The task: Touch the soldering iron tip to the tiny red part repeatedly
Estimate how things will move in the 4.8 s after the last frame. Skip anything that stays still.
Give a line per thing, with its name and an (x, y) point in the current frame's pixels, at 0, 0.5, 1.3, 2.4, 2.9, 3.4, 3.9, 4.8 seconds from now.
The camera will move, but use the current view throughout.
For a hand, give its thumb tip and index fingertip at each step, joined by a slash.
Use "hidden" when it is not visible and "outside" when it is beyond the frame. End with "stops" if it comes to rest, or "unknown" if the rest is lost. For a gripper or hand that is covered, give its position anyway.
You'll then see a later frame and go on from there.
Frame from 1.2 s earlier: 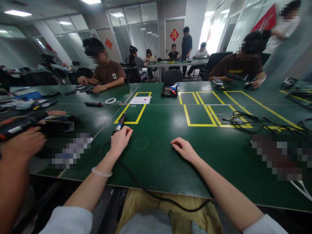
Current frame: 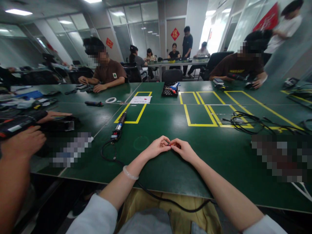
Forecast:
black corded soldering iron tool: (118, 127) (118, 127) (118, 127) (119, 127) (146, 127) (167, 131) stops
left hand: (171, 148)/(170, 144) (170, 144)/(170, 144) (172, 147)/(170, 143) (121, 139)/(118, 133) (149, 140)/(145, 133) (168, 147)/(166, 134) stops

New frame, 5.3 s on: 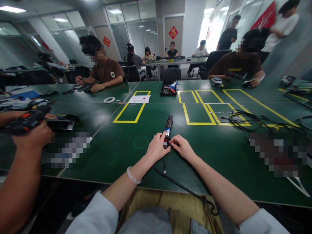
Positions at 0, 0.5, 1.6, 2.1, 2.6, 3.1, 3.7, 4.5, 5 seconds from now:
black corded soldering iron tool: (168, 131) (167, 129) (147, 126) (118, 124) (113, 125) stops
left hand: (169, 147)/(167, 133) (171, 143)/(166, 131) (149, 138)/(144, 128) (120, 135)/(114, 128) (113, 135)/(109, 133) (166, 138)/(168, 137) (172, 142)/(171, 143) (171, 146)/(170, 141) (124, 134)/(117, 126)

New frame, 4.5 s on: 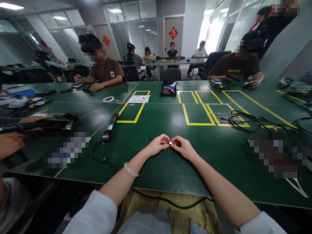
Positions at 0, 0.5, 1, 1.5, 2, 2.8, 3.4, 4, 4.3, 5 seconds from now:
black corded soldering iron tool: (111, 127) (112, 125) (116, 126) (158, 129) (170, 131) (169, 128) (136, 125) (114, 125) (113, 125) (112, 128)
left hand: (170, 146)/(170, 141) (123, 134)/(116, 126) (123, 136)/(118, 129) (159, 143)/(158, 130) (169, 147)/(169, 132) (170, 142)/(168, 130) (136, 136)/(132, 126) (114, 136)/(108, 131) (118, 131)/(116, 131) (169, 140)/(172, 137)

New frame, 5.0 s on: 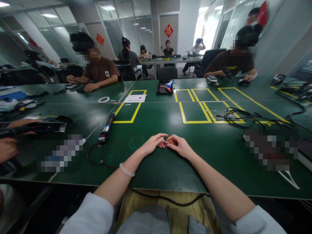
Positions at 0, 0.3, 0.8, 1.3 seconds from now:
left hand: (165, 139)/(168, 136) (166, 140)/(167, 141) (167, 145)/(165, 141) (167, 145)/(166, 141)

